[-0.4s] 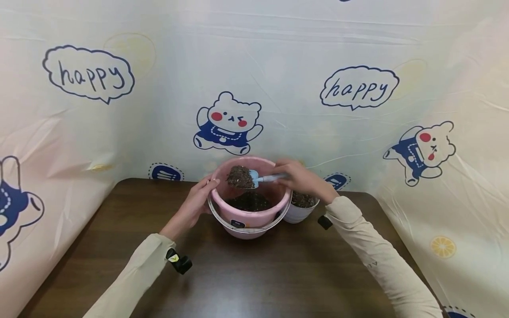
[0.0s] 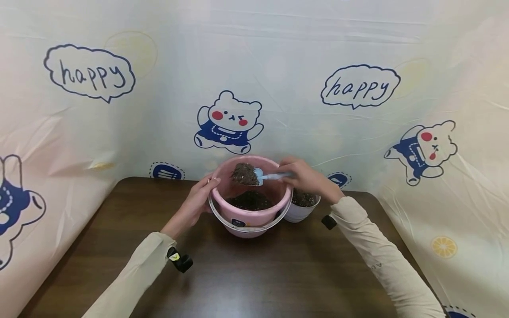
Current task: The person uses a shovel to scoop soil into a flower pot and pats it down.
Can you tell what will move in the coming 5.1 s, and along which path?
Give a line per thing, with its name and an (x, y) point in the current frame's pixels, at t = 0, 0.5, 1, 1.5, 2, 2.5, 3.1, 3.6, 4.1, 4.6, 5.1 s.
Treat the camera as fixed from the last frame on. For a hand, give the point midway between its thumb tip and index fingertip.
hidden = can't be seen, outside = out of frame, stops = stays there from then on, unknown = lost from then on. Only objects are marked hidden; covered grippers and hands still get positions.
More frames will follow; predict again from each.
small light blue shovel: (262, 177) (272, 171) (287, 169) (310, 167) (321, 179) (324, 186) (322, 191) (321, 190) (321, 185) stops
right hand: (269, 179) (280, 175) (294, 171) (319, 170) (329, 182) (331, 189) (329, 192) (328, 191) (327, 185) (328, 179) (330, 179)

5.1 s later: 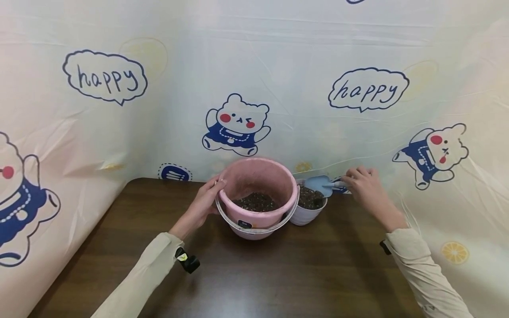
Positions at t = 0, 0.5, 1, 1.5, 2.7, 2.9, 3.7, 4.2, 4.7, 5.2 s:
small light blue shovel: (329, 185) (329, 180) (325, 161) (297, 161) (268, 197) (264, 202) (263, 202) (259, 196) (257, 190) (275, 183)
right hand: (337, 181) (339, 176) (338, 164) (310, 161) unknown

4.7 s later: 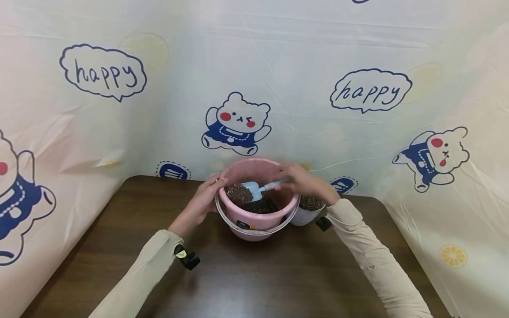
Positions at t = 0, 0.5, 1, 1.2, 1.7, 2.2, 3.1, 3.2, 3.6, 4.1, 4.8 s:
small light blue shovel: (257, 190) (275, 184) (296, 180) (308, 178) (330, 181) (330, 185) (324, 199) (325, 196) (325, 189) (324, 194) (319, 203)
right hand: (265, 186) (283, 184) (306, 181) (317, 180) (339, 184) (341, 182) (332, 200) (332, 199) (330, 191) (329, 196) (322, 207)

